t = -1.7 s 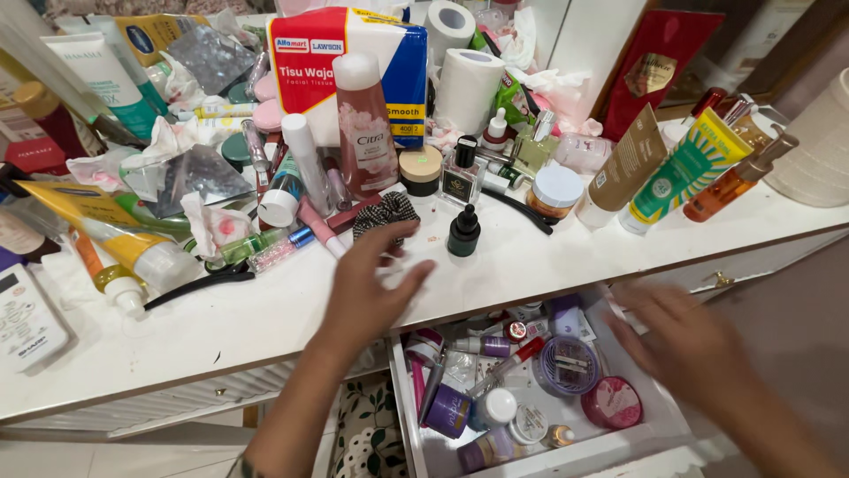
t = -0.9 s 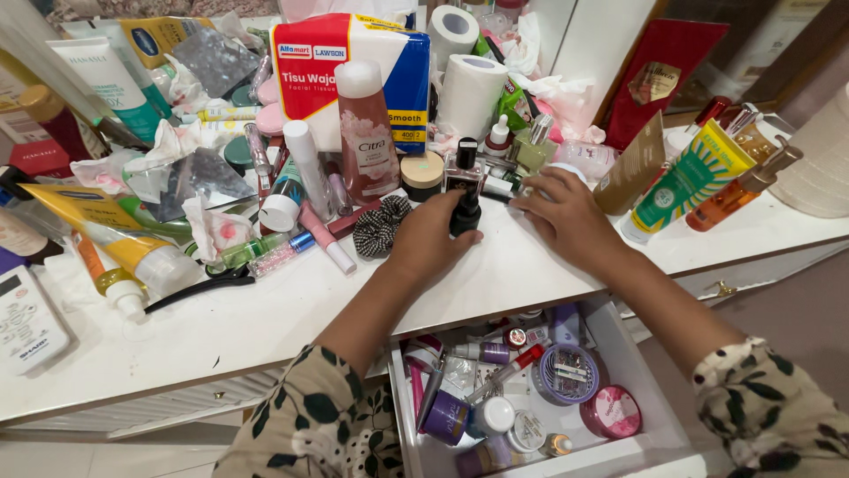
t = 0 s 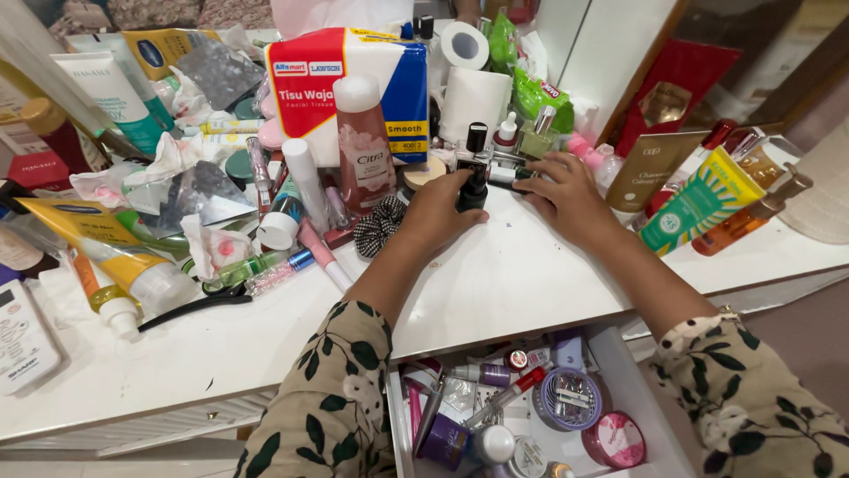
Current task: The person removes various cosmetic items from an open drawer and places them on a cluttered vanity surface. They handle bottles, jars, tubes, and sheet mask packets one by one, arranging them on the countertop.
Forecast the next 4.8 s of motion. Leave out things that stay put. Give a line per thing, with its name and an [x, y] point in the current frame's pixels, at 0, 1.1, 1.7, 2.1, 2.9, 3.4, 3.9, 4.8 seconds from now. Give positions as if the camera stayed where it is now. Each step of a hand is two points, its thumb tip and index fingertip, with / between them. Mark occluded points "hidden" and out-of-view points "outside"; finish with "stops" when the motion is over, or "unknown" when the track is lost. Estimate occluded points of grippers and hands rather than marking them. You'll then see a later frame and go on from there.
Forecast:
dark green dropper bottle: [474, 190] [468, 176] [468, 176] [468, 176] [464, 181] [467, 168] [465, 175] [465, 187]
long black hair clip: [504, 185] [521, 196] stops
left hand: [485, 219]/[471, 172] [468, 232]/[472, 196] [488, 226]/[491, 224] [486, 229]/[490, 228] [464, 213]/[461, 196] [475, 170]/[461, 151] [474, 184]/[462, 164] [442, 290]/[442, 260]
right hand: [529, 201]/[519, 187] [521, 260]/[517, 255] [693, 331]/[691, 321] [670, 320]/[663, 305] [491, 213]/[494, 209] [502, 203]/[503, 208] [614, 222]/[614, 239] [790, 394]/[795, 383]

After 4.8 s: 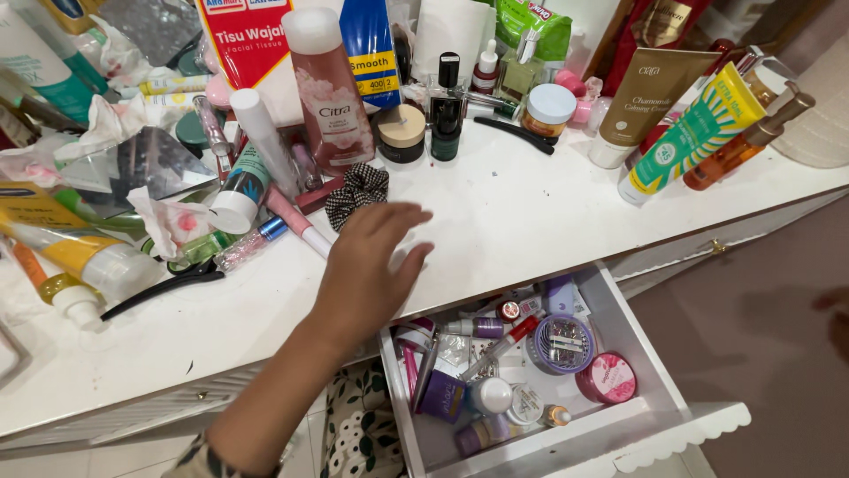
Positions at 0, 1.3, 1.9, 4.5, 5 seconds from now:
blue makeup remover bottle with white cap: [490, 397] [527, 321] [524, 142] [508, 123] [508, 123]
purple jar: [442, 396] [473, 386] [452, 189] [440, 165] [440, 165]
left hand: [427, 248]/[425, 215] [473, 411]/[471, 368] [457, 215]/[460, 153] [480, 232]/[490, 185] [527, 329]/[524, 282]
right hand: [779, 322]/[785, 312] [531, 351]/[515, 311] [509, 162]/[527, 123] unknown

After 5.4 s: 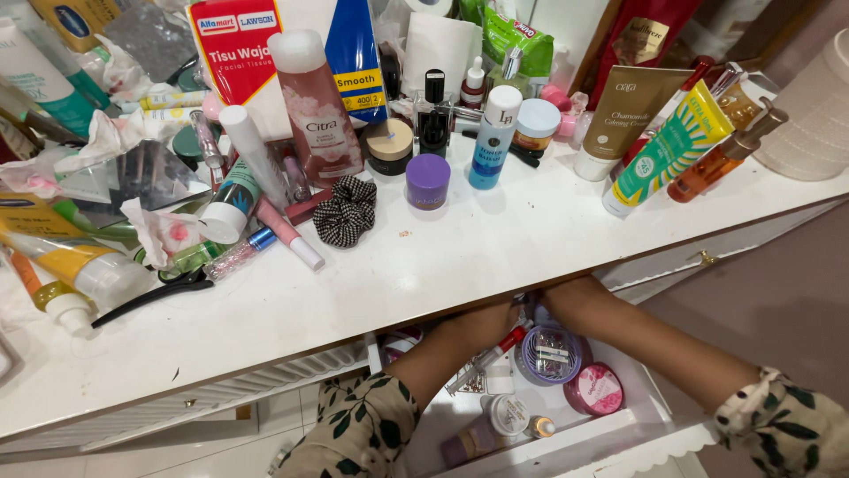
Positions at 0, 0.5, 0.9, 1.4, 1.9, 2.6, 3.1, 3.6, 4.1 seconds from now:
white jar with silver rim: hidden [520, 308] [532, 347] [447, 238] [423, 222] stops
pink jar with white lid: hidden hidden [569, 337] [497, 234] [470, 215] stops
syringe-shaped tube with red cap: [494, 355] [494, 355] [494, 355] [494, 355] [494, 355] [494, 355] [507, 360] [500, 359] [446, 322]
lavender handheld fan: [549, 355] [549, 355] [549, 355] [549, 355] [549, 355] [549, 355] [545, 380] [547, 380] [557, 337]
left hand: [516, 311]/[517, 280] [521, 328]/[518, 285] [534, 369]/[534, 317] [459, 264]/[454, 208] [432, 238]/[422, 196] [493, 381]/[491, 358] [490, 396]/[482, 378] [475, 385]/[471, 368] [434, 352]/[424, 332]
right hand: [541, 298]/[535, 286] [544, 312]/[533, 287] [567, 358]/[546, 309] [485, 255]/[486, 210] [460, 236]/[454, 192] [567, 368]/[530, 334] [568, 360]/[538, 350] [578, 362]/[537, 349] [603, 330]/[553, 300]

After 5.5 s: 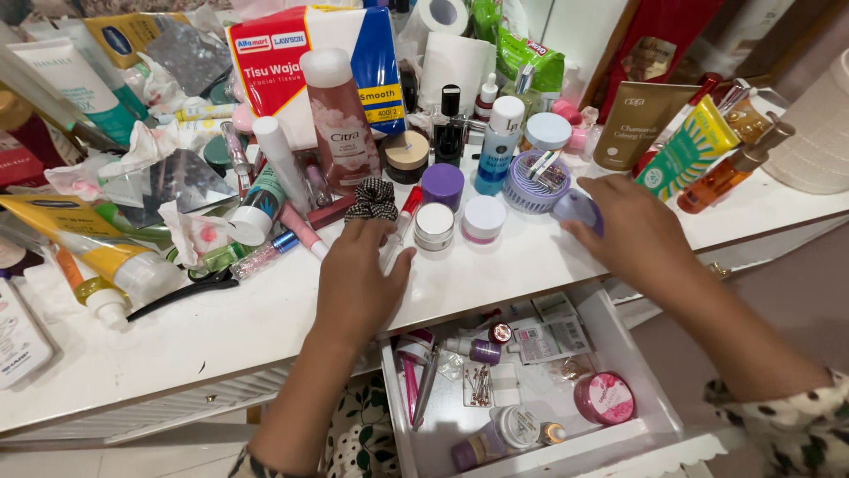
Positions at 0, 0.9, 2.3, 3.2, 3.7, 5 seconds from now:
syringe-shaped tube with red cap: [403, 223] [396, 240] stops
small purple spray bottle: [476, 351] [481, 351] [339, 235] [344, 216] stops
small red jar: [500, 333] hidden [519, 226] stops
left hand: [410, 253]/[393, 230] [464, 365]/[466, 350] [358, 250]/[341, 207] [429, 336]/[422, 310] [436, 340]/[434, 309] [460, 384]/[455, 355]
right hand: [565, 227]/[580, 189] [503, 359]/[487, 339] [523, 260]/[515, 226] [528, 357]/[518, 339] [478, 349]/[467, 334] [459, 337]/[447, 308]

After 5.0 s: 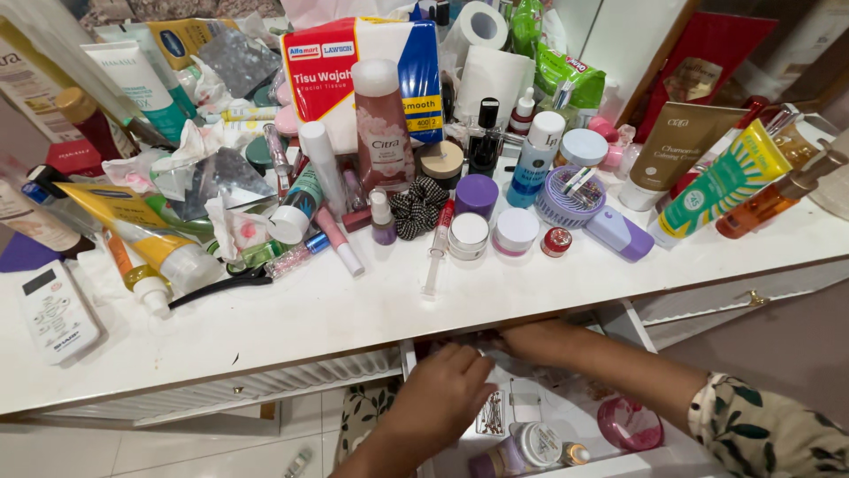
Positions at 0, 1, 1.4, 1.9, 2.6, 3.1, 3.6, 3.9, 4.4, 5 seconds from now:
white jar with magenta label: hidden [476, 360] [470, 327] [440, 304] [377, 277] stops
black jar with gold lettering: hidden [525, 357] [533, 307] [504, 282] [412, 245] stops
left hand: [486, 389]/[482, 360] [489, 370]/[491, 338] [504, 363]/[490, 311] [476, 340]/[454, 286] [401, 304]/[370, 250] [421, 317]/[383, 248] [486, 396]/[485, 347] [477, 353]/[473, 326] [502, 309]/[492, 287] [515, 316]/[500, 292]
right hand: [484, 344]/[473, 314] [525, 355]/[497, 336] [555, 279]/[506, 287] [505, 314]/[477, 263] [412, 279]/[402, 223] [460, 299]/[452, 260] [545, 381]/[521, 337] [529, 339]/[516, 314] [515, 301]/[505, 274] [518, 318]/[512, 307]

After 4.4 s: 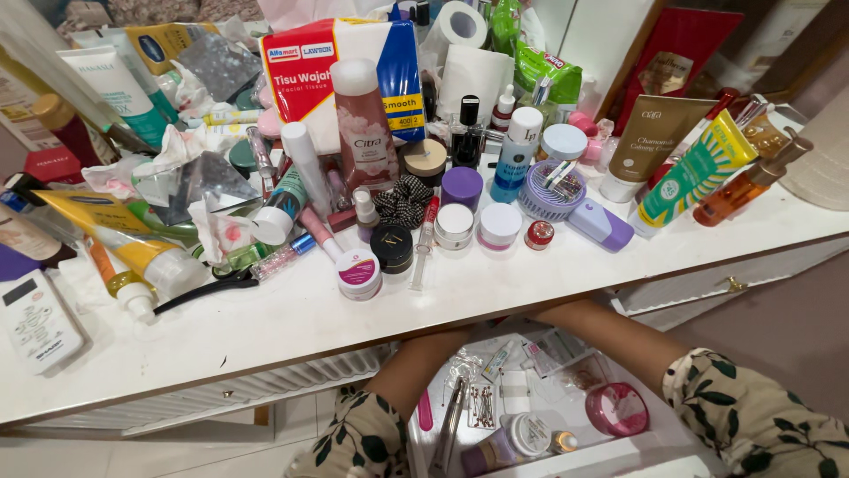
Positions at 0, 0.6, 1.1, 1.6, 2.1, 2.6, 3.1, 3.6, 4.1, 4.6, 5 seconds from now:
pale lilac jar with white lid: hidden hidden [508, 347] [498, 357] [501, 365] [488, 364] [489, 366] [499, 306] [489, 272] [487, 257] [487, 257]
light green sunscreen tube with orange cap: hidden hidden hidden [539, 326] [540, 381] [547, 348] [547, 354] [623, 131] [555, 98] [517, 101] [517, 101]
left hand: [489, 308]/[478, 287] [501, 315]/[486, 292] [516, 375]/[503, 347] [510, 384]/[497, 333] [510, 392]/[507, 349] [505, 390]/[493, 342] [511, 394]/[496, 346] [522, 332]/[502, 277] [504, 295]/[487, 244] [494, 290]/[488, 240] [521, 328]/[530, 299]
right hand: [501, 300]/[491, 273] [505, 317]/[499, 306] [522, 358]/[508, 333] [536, 386]/[531, 380] [569, 373]/[527, 356] [541, 379]/[539, 356] [541, 378]/[542, 362] [611, 148]/[603, 153] [563, 118]/[569, 98] [582, 291]/[574, 292] [566, 349]/[536, 330]

